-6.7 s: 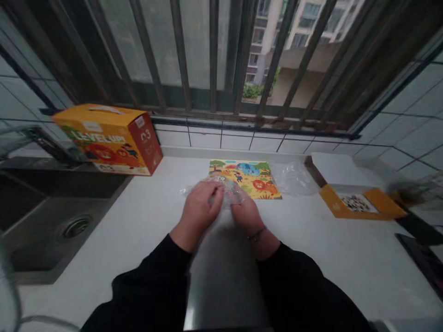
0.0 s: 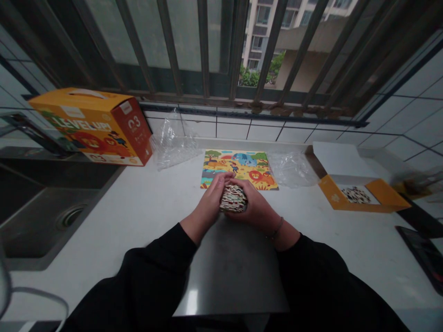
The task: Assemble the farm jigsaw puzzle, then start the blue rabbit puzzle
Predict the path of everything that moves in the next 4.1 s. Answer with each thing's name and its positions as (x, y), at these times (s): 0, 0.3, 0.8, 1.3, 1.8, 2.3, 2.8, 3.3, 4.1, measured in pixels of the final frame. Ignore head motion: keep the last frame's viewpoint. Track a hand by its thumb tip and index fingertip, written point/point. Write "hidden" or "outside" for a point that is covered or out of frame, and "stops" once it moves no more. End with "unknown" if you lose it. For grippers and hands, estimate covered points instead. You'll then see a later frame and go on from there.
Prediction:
left hand: (222, 176)/(232, 177) (225, 178)/(233, 179) (229, 179)/(234, 180) (228, 179)/(234, 178) (240, 216)/(239, 182) (231, 214)/(242, 188) (224, 200)/(229, 189) (231, 196)/(227, 187) (219, 185)/(219, 186)
right hand: (226, 213)/(226, 182) (225, 217)/(224, 182) (226, 218)/(225, 182) (223, 211)/(224, 182) (233, 223)/(235, 176) (249, 190)/(243, 193) (247, 191)/(250, 193) (246, 191)/(251, 194) (255, 183)/(257, 188)

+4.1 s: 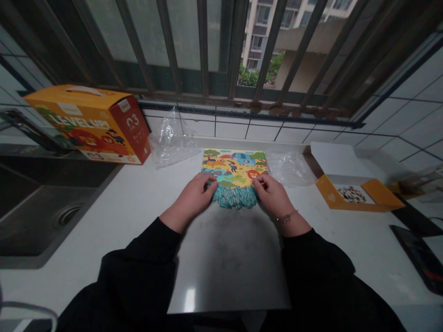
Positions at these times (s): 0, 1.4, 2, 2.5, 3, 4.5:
bunch of farm jigsaw pieces: (235, 196) (235, 195) (234, 198) (235, 202) (244, 204) (266, 211)
left hand: (218, 184)/(217, 185) (239, 214)/(237, 182) (239, 216)/(239, 192) (236, 213)/(240, 194) (235, 204)/(242, 193) (240, 217)/(244, 203)
right hand: (253, 182)/(255, 187) (237, 190)/(238, 183) (239, 192)/(239, 177) (239, 195)/(233, 188) (272, 199)/(271, 188) (283, 227)/(284, 209)

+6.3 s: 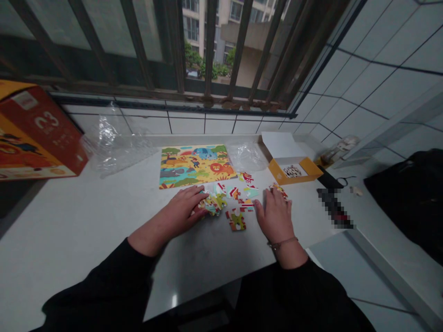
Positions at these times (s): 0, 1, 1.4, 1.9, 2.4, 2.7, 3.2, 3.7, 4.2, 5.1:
bunch of farm jigsaw pieces: (234, 199) (235, 199) (235, 199) (235, 199) (236, 199) (236, 200) (235, 199) (229, 199) (222, 203) (222, 206)
left hand: (205, 211)/(207, 197) (205, 210)/(207, 197) (204, 210)/(207, 198) (204, 210)/(207, 198) (205, 211)/(208, 197) (205, 211)/(207, 197) (205, 211)/(208, 197) (201, 220)/(212, 203) (178, 246)/(182, 220) (165, 235)/(156, 214)
right hand: (255, 202)/(263, 192) (258, 203)/(263, 194) (268, 206)/(277, 199) (267, 205)/(274, 194) (242, 228)/(243, 212) (249, 232)/(253, 220) (244, 233)/(234, 217) (223, 230)/(221, 207) (225, 228)/(230, 206) (219, 232)/(224, 210)

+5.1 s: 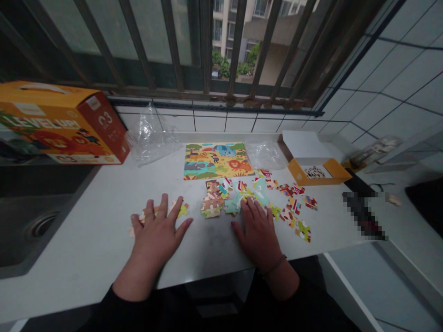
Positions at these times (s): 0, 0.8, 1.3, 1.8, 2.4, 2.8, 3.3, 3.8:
bunch of farm jigsaw pieces: (239, 198) (232, 198) (232, 197) (229, 199) (228, 195) (228, 197) (227, 195) (226, 193)
left hand: (188, 218)/(181, 200) (161, 223)/(142, 209) (172, 225)/(165, 203) (201, 241)/(207, 218) (192, 233)/(196, 211) (176, 220)/(177, 206) (171, 221)/(170, 212) (182, 223)/(184, 210)
right hand: (235, 222)/(240, 203) (235, 223)/(239, 204) (232, 228)/(230, 212) (221, 244)/(215, 231) (205, 221)/(204, 203) (183, 236)/(186, 209) (200, 212)/(204, 202) (205, 210)/(210, 195)

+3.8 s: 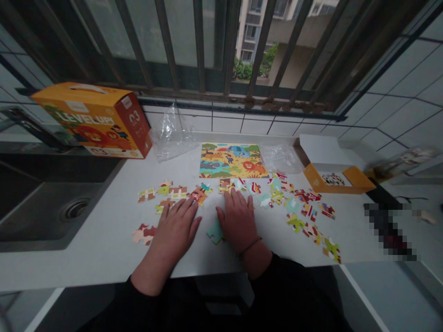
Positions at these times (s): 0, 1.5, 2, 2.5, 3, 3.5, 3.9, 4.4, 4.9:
bunch of farm jigsaw pieces: (239, 193) (239, 197) (236, 195) (236, 197) (236, 195) (236, 196) (238, 194) (240, 202) (242, 202)
left hand: (197, 218)/(199, 205) (190, 216)/(190, 205) (196, 205)/(197, 203) (194, 218)/(198, 207) (195, 217)/(198, 212) (206, 214)/(214, 204) (204, 211)/(211, 202) (211, 219)/(213, 202) (220, 213)/(218, 195)
right hand: (219, 207)/(224, 193) (195, 232)/(197, 207) (212, 211)/(213, 211) (202, 231)/(199, 225) (222, 212)/(218, 210) (215, 217)/(208, 216) (227, 206)/(226, 207) (282, 241)/(285, 226) (315, 238)/(325, 223)

